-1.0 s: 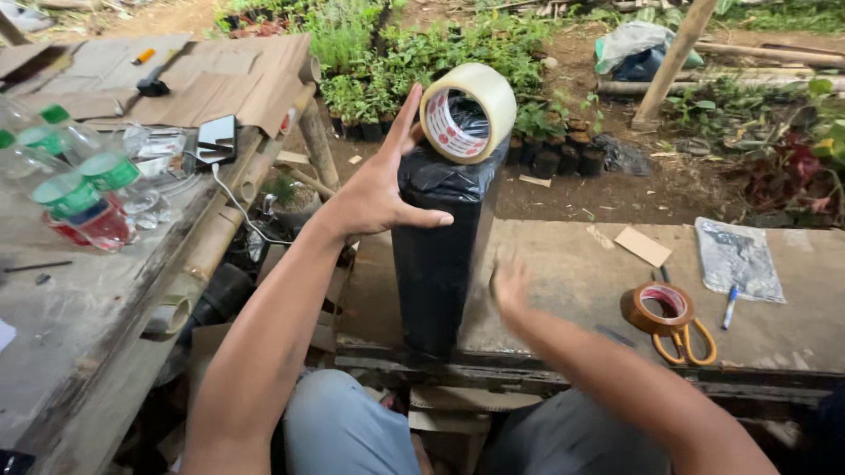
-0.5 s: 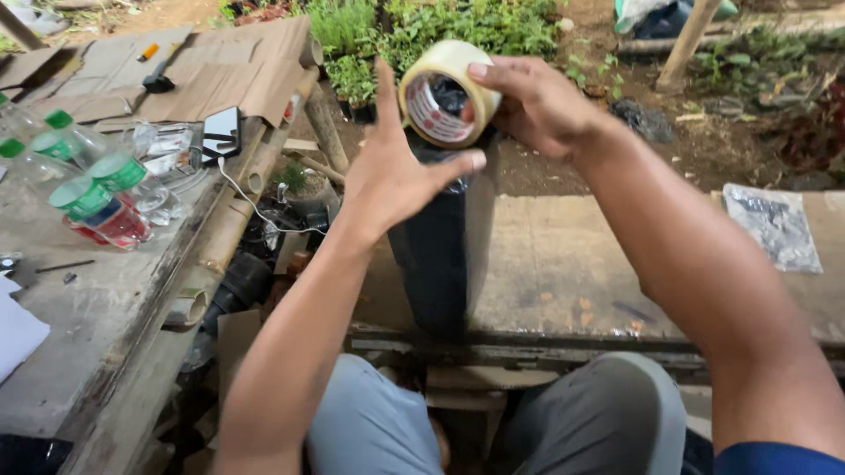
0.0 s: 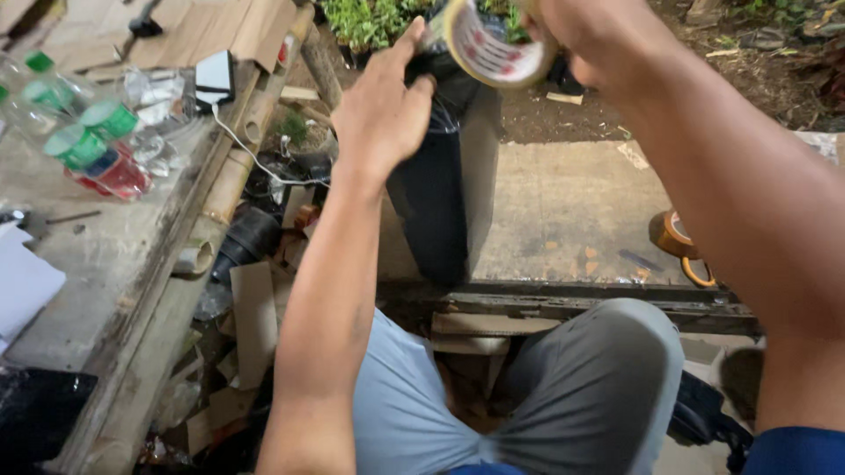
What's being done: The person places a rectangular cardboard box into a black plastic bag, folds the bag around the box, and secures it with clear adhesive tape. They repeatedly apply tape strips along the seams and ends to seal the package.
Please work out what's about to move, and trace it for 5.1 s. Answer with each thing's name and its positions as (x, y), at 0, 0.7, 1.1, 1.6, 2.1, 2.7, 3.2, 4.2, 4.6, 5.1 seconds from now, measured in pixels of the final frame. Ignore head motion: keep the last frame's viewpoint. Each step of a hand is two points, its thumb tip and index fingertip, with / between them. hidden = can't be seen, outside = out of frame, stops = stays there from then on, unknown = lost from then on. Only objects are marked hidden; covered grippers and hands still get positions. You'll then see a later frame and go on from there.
box wrapped in black plastic: (446, 165) (436, 168) (400, 167) (392, 192) (474, 216) (484, 227) (486, 229) (463, 234) (458, 237) (470, 234)
clear adhesive tape roll: (499, 40) (501, 143) (439, 143) (346, 135) (393, 179) (396, 181) (401, 178) (610, 194) (601, 215) (603, 248)
left hand: (427, 84)/(414, 24) (461, 139)/(478, 53) (386, 176)/(415, 103) (324, 185)/(311, 111) (383, 210)/(375, 174) (386, 210)/(371, 171) (374, 176)/(381, 178) (379, 182)/(375, 184) (377, 182)/(372, 184) (486, 211)/(444, 176)
right hand: (514, 0)/(524, 24) (517, 93)/(500, 122) (507, 142)/(504, 146) (502, 172)/(502, 200) (555, 187)/(587, 211) (404, 202)/(411, 162) (410, 195)/(417, 171) (609, 180)/(622, 194) (607, 200)/(611, 213) (613, 228)/(616, 241)

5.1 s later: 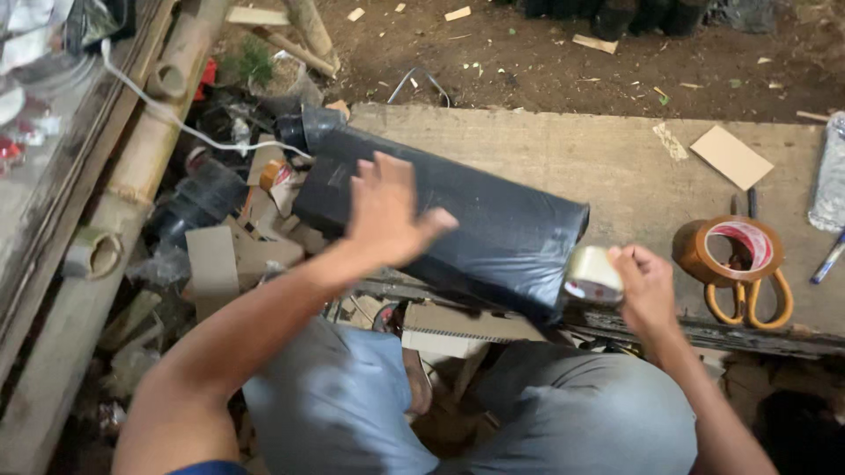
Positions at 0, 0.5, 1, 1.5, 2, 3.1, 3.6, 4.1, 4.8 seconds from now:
box wrapped in black plastic: (442, 224) (426, 219) (412, 215) (412, 215) (412, 215) (412, 215) (410, 242) (417, 230) (421, 210)
clear adhesive tape roll: (595, 274) (589, 300) (604, 313) (590, 303) (585, 303) (613, 385) (278, 184) (305, 180) (412, 187)
small metal cutter blade: hidden hidden hidden (631, 266) hidden hidden (602, 282) (602, 282) hidden
left hand: (454, 227)/(406, 166) (597, 346)/(571, 261) (602, 322)/(576, 276) (607, 317)/(572, 283) (603, 318)/(566, 290) (617, 402)/(623, 348) (241, 160)/(270, 152) (266, 162)/(289, 154) (415, 205)/(410, 133)
right hand: (613, 252)/(613, 269) (597, 290)/(595, 298) (631, 321)/(615, 283) (642, 279)/(644, 266) (584, 267)/(572, 259) (626, 233)/(607, 245) (517, 252)/(502, 270) (549, 231)/(531, 246) (512, 185)/(517, 159)

